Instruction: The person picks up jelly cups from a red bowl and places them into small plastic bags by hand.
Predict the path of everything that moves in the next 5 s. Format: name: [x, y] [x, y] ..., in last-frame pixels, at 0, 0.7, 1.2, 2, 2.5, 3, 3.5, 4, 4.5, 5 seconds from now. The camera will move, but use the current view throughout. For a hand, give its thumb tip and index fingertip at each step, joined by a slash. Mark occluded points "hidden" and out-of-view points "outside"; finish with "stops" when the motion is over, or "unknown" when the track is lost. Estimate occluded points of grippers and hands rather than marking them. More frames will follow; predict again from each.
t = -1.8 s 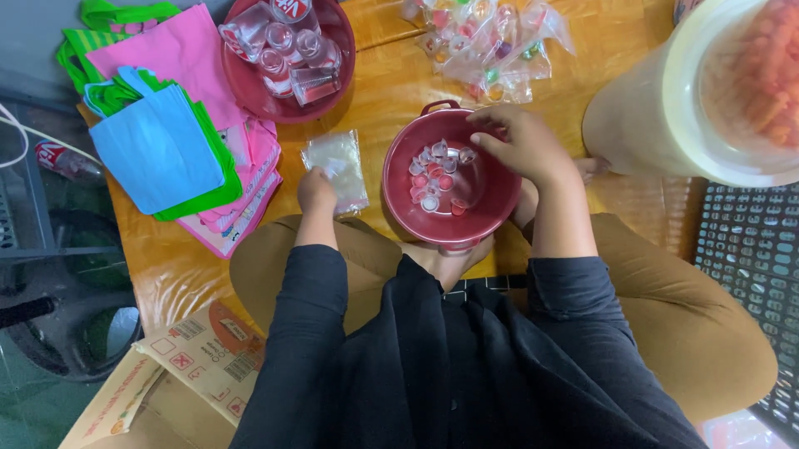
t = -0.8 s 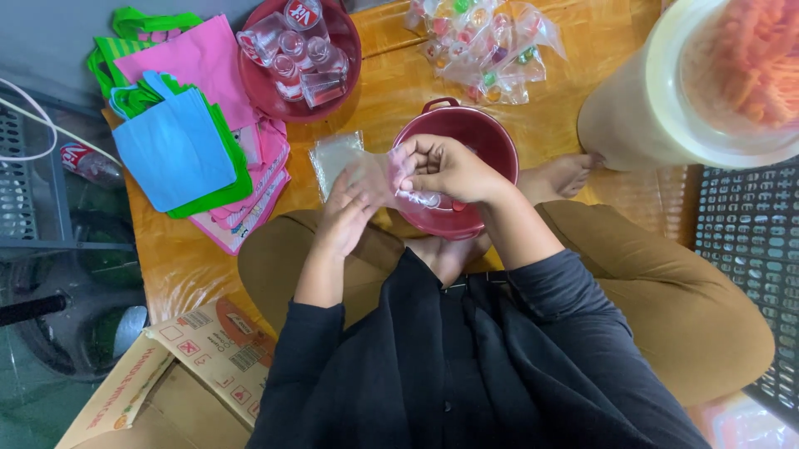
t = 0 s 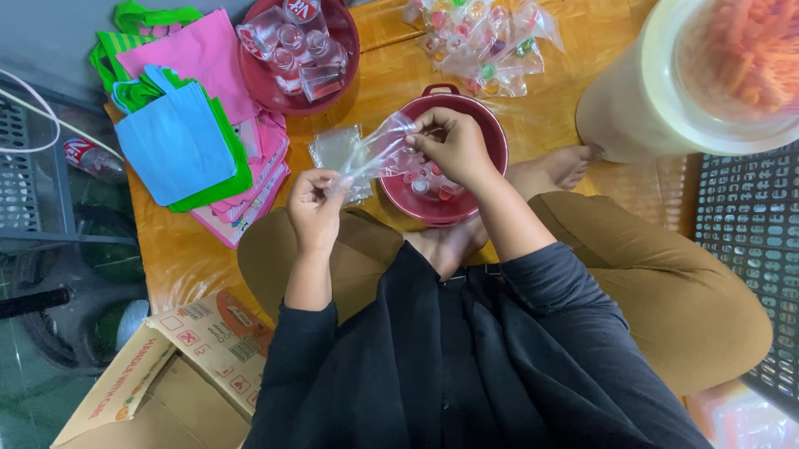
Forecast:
small clear zip bag: [375, 155] [388, 163] [390, 235] [384, 179] [377, 178] stops
red jelly cup: [446, 193] [446, 193] [446, 193] [446, 193] [446, 193] [443, 200] [441, 205] [384, 182] [373, 186] hidden
left hand: [354, 181]/[337, 174] [322, 180]/[338, 168] [417, 243]/[420, 196] [402, 198]/[383, 156] [397, 191]/[377, 159] [403, 195]/[381, 158] [398, 192]/[378, 160] [396, 192]/[373, 156] stops
right hand: [412, 141]/[415, 132] [416, 161]/[408, 158] [417, 225]/[413, 228] [437, 172]/[439, 158] [453, 173]/[453, 169] [397, 169]/[384, 145] [440, 216]/[440, 213] [396, 155]/[390, 136] [437, 215]/[436, 212] [393, 185]/[380, 174]

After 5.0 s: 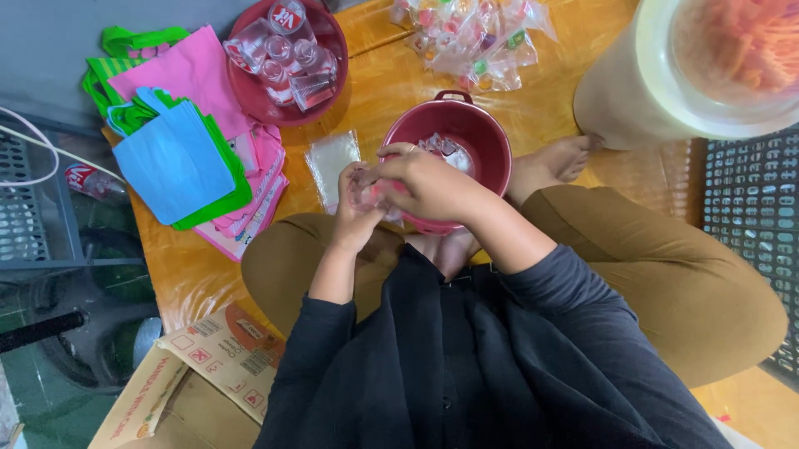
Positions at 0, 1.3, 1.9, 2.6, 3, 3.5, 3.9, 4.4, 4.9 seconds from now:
small clear zip bag: [371, 193] [364, 187] [367, 198] [383, 188] [451, 25] [451, 25] hidden hidden hidden
small clear zip bag: hidden hidden hidden hidden [337, 167] [337, 167] [314, 157] [353, 166] [378, 152]
left hand: [392, 204]/[366, 163] [334, 187]/[330, 182] [359, 193]/[357, 191] [351, 185]/[353, 181] [361, 198]/[342, 182] [347, 186]/[343, 185] [311, 159]/[311, 160] [356, 176]/[321, 152] [343, 164]/[347, 180]
right hand: [388, 194]/[375, 184] [392, 179]/[390, 152] [368, 189]/[373, 187] [412, 167]/[426, 162] [469, 96]/[470, 90] [456, 126]/[452, 114] [424, 144]/[418, 124] [379, 171]/[375, 167] [399, 123]/[408, 144]

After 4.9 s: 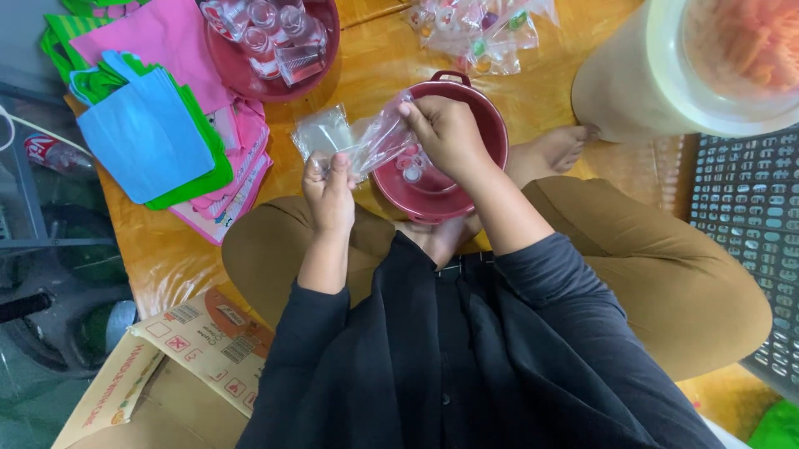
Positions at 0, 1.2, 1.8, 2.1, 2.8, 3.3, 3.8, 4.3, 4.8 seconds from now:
small clear zip bag: [375, 140] [380, 182] [369, 177] [366, 181] [366, 179] [365, 180] [363, 178] [360, 188] [367, 197]
whitish jelly cup: [412, 173] hidden [415, 186] [370, 170] hidden hidden hidden hidden hidden
left hand: [337, 152]/[341, 168] [400, 206]/[381, 159] [393, 192]/[372, 152] [391, 189]/[371, 150] [380, 187]/[367, 150] [379, 186]/[368, 153] [379, 190]/[368, 150] [360, 182]/[357, 151] [361, 207]/[367, 161]
right hand: [399, 110]/[408, 133] [388, 158]/[370, 162] [413, 191]/[415, 196] [374, 162]/[369, 154] [425, 183]/[423, 188] [411, 150]/[407, 140] [380, 146]/[376, 127] [406, 204]/[407, 193] [355, 184]/[348, 162]

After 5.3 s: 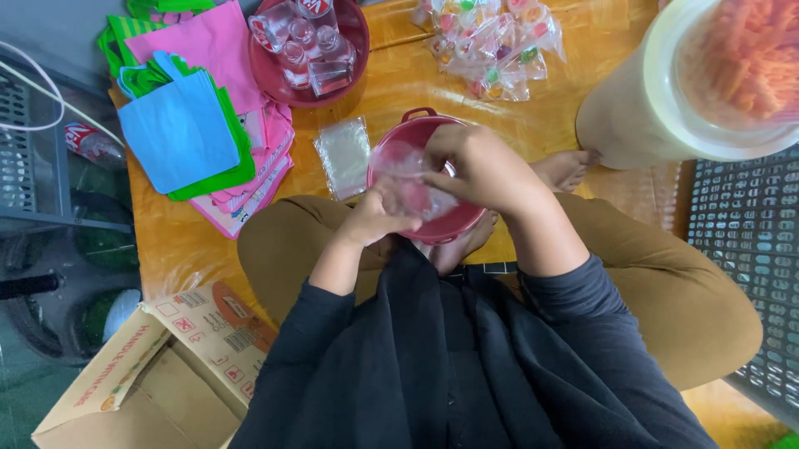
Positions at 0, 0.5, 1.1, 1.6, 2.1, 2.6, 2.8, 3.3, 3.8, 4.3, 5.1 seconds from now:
small clear zip bag: [406, 185] [409, 183] [396, 165] [395, 182] [375, 177] [388, 187] [410, 117] outside outside hidden hidden
small clear zip bag: hidden hidden hidden hidden hidden [343, 143] [343, 143] [343, 143] [341, 121] [381, 152] [376, 155]
left hand: [409, 224]/[401, 194] [440, 217]/[423, 193] [364, 156]/[365, 152] [379, 167]/[380, 164] [341, 163]/[346, 161] [377, 172]/[379, 171] [341, 142]/[334, 135] [348, 182]/[349, 182] [337, 141]/[340, 140] [378, 157]/[342, 127] [353, 172]/[340, 170]
right hand: [424, 179]/[437, 174] [438, 177]/[440, 169] [436, 148]/[440, 90] [395, 171]/[395, 163] [403, 162]/[414, 160] [395, 195]/[407, 190] [433, 117]/[429, 115] [478, 82]/[472, 71] [406, 134]/[398, 116] [402, 156]/[402, 155] [406, 145]/[416, 132]

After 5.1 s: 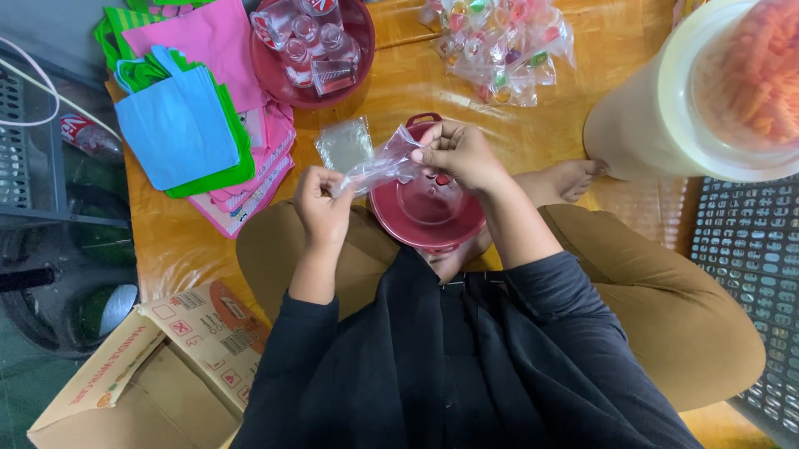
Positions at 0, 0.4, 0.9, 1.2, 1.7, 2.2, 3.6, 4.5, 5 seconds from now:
small clear zip bag: [381, 165] [395, 193] [383, 235] [355, 187] [374, 178] [369, 175] [373, 180] [378, 183] [392, 194]
red jelly cup: [443, 180] [443, 180] [443, 180] [443, 180] [443, 180] [426, 182] hidden hidden hidden
left hand: [357, 183]/[343, 180] [333, 184]/[332, 161] [413, 237]/[413, 181] [376, 184]/[340, 143] [389, 190]/[368, 150] [386, 182]/[367, 152] [395, 190]/[374, 153] [397, 201]/[380, 158] [403, 221]/[391, 159]
right hand: [412, 157]/[422, 143] [436, 185]/[432, 170] [415, 236]/[405, 234] [424, 156]/[421, 134] [411, 209]/[408, 210] [418, 185]/[417, 171] [419, 183]/[416, 164] [386, 183]/[378, 157] [409, 179]/[418, 178]

